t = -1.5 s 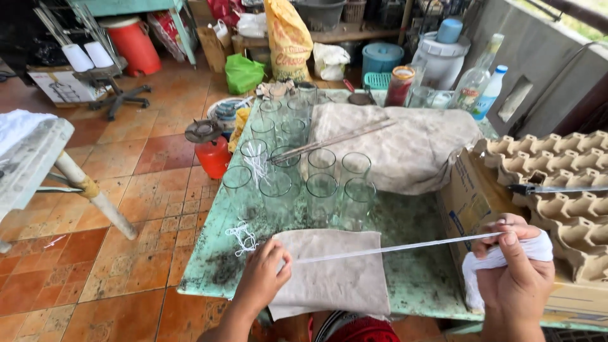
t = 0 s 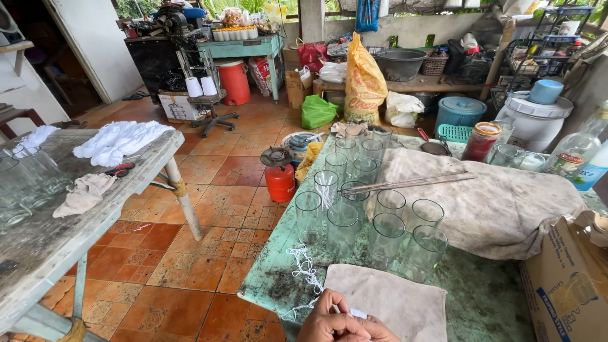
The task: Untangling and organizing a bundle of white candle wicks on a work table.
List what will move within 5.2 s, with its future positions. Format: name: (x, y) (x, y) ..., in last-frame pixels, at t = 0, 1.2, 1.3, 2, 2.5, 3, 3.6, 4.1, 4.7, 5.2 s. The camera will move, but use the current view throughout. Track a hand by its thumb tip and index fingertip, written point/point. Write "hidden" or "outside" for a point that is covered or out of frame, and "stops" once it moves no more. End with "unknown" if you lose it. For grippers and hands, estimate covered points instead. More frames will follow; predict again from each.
bundle of white candle wicks: (358, 314) (378, 315) (374, 315) (481, 320) (422, 309) (403, 302) outside outside outside (447, 331)
loose white wick strand: (304, 271) (304, 271) (304, 271) (304, 271) (315, 272) (369, 280) (365, 262) (382, 289) (417, 280) (406, 293)
left hand: (367, 334)/(366, 332) (349, 308)/(348, 311) (352, 309)/(352, 308) (299, 269)/(298, 272) (314, 258)/(312, 261) (367, 296)/(370, 285) (231, 219)/(237, 216) (309, 249)/(315, 242) (316, 260)/(316, 263) (402, 285)/(411, 276)
right hand: (351, 319)/(343, 321) (379, 297)/(374, 294) (383, 297)/(381, 302) (505, 291)/(538, 257) (408, 281)/(407, 268) (388, 270)/(385, 270) (526, 331)/(517, 328) (477, 315)/(476, 314) (535, 319)/(529, 319) (420, 316)/(420, 314)

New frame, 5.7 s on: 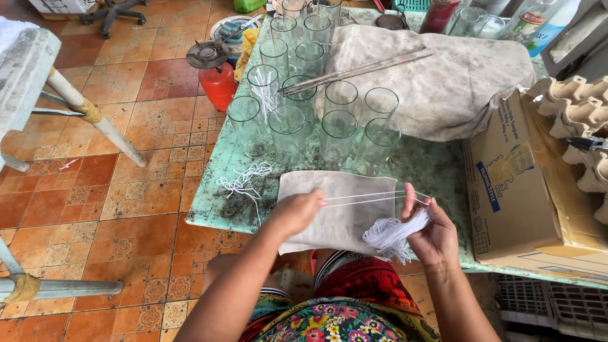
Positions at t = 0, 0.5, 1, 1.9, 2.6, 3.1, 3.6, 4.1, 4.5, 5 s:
bundle of white candle wicks: (399, 231) (405, 238) (412, 238) (437, 231) (365, 215) (363, 218) (356, 224) (365, 217) (365, 222) (352, 225)
loose white wick strand: (366, 198) (367, 205) (384, 203) (373, 207) (344, 208) (346, 204) (337, 201) (343, 206) (331, 206) (336, 211)
left hand: (319, 211)/(316, 215) (315, 195)/(316, 192) (318, 191)/(316, 189) (287, 211)/(284, 211) (340, 209)/(348, 200) (337, 213)/(334, 209) (332, 205)/(328, 203) (337, 213)/(335, 210) (328, 209)/(325, 210) (328, 205)/(328, 206)
right hand: (428, 200)/(427, 206) (440, 212)/(438, 213) (468, 207)/(463, 206) (463, 205)/(465, 205) (341, 210)/(340, 199) (358, 193)/(348, 200) (344, 205)/(342, 207) (347, 203)/(344, 201) (336, 212)/(335, 206) (355, 216)/(352, 221)

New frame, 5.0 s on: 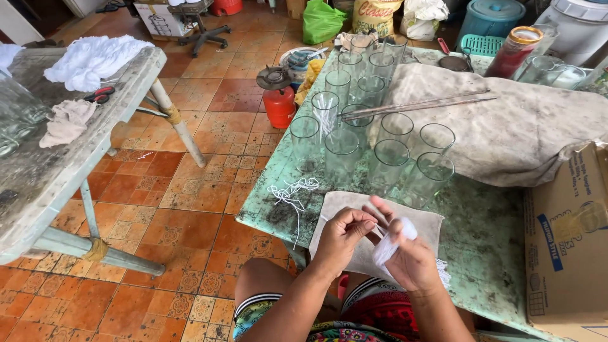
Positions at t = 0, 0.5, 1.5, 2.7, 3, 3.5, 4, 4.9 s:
bundle of white candle wicks: (394, 245) (497, 265) (380, 244) (443, 289) (445, 291) (486, 291) (443, 245) (412, 252)
loose white wick strand: (380, 230) (422, 247) hidden hidden hidden hidden hidden hidden
loose white wick strand: (295, 189) (302, 187) (346, 211) (400, 235) (402, 238) (423, 226) (387, 237) (389, 223)
left hand: (372, 222)/(372, 224) (294, 191)/(295, 189) (351, 205)/(349, 200) (339, 204)/(341, 200) (338, 210)/(335, 210) (331, 203)/(327, 203) (387, 214)/(394, 209) (388, 217)/(385, 216)
right hand: (398, 236)/(395, 242) (577, 240)/(560, 245) (356, 210)/(357, 210) (479, 254)/(478, 258) (479, 256)/(478, 260) (552, 259)/(538, 259) (408, 244)/(409, 239) (391, 227)/(391, 229)

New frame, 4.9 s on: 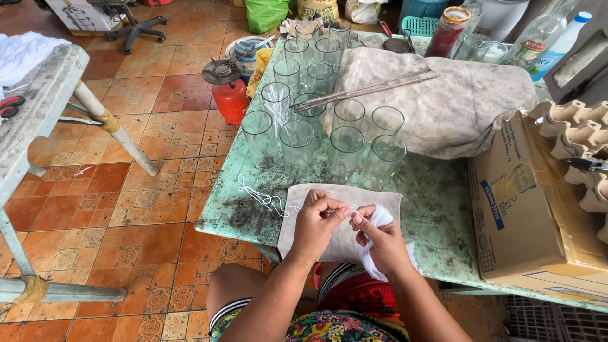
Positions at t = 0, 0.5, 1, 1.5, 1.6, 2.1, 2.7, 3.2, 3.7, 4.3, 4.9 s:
bundle of white candle wicks: (377, 237) (382, 239) (373, 238) (423, 238) (448, 238) (410, 249) (364, 248) (394, 245) (414, 268) (421, 277) (428, 276)
loose white wick strand: (352, 212) (357, 215) (365, 218) (385, 209) (393, 211) hidden hidden hidden hidden hidden hidden
loose white wick strand: (266, 199) (266, 199) (266, 199) (266, 199) (266, 199) (247, 194) (321, 202) (355, 212) (358, 225) (364, 232) (399, 221)
left hand: (350, 207)/(347, 207) (354, 219)/(353, 216) (355, 221)/(354, 219) (330, 213)/(333, 211) (294, 199)/(294, 197) (285, 213)/(282, 212) (294, 173)/(296, 173) (321, 213)/(320, 217) (324, 208)/(325, 211) (328, 211)/(326, 210) (348, 209)/(346, 211)
right hand: (354, 216)/(354, 218) (360, 220)/(363, 216) (385, 214)/(382, 216) (452, 216)/(451, 195) (513, 205)/(523, 184) (409, 219)/(405, 200) (338, 226)/(334, 220) (397, 204)/(396, 207) (424, 230)/(420, 233) (441, 240)/(436, 239) (474, 236)/(470, 236)

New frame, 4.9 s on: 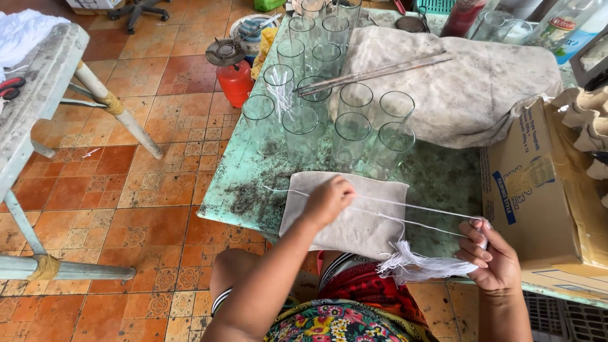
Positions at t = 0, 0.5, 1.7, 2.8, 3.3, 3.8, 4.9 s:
bundle of white candle wicks: (432, 266) (434, 268) (374, 229) (364, 232) (368, 233) (378, 251) (455, 215)
loose white wick strand: (404, 211) (379, 215) (275, 290) (300, 268) (311, 266) hidden hidden
left hand: (352, 196)/(350, 197) (300, 194)/(300, 195) (349, 207)/(352, 196) (333, 208)/(331, 207) (337, 202)/(335, 206) (330, 201)/(329, 197) (235, 173)/(243, 166)
right hand: (483, 226)/(479, 226) (471, 227)/(466, 228) (355, 201)/(351, 197) (348, 203)/(346, 206) (352, 199)/(350, 202) (366, 233)/(351, 234) (379, 199)/(372, 191)

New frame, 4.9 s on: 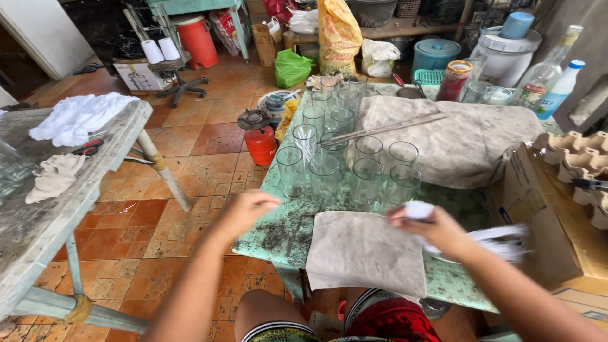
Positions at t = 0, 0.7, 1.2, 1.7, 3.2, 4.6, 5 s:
bundle of white candle wicks: (461, 237) (402, 251) (411, 253) (411, 248) (398, 235) (390, 247) (390, 247)
long thin metal rod: (384, 131) (384, 131) (384, 131) (396, 120) (233, 220) (251, 262) (258, 253)
left hand: (274, 206)/(279, 201) (371, 241)/(370, 238) (359, 192)/(359, 195) (345, 131)/(345, 130) (334, 219)/(330, 218) (347, 240)/(344, 240) (345, 241)/(338, 239)
right hand: (394, 227)/(388, 221) (365, 268)/(362, 263) (371, 231)/(363, 222) (379, 224)/(376, 226) (374, 236)/(376, 215) (365, 245)/(365, 226) (372, 244)/(373, 235)

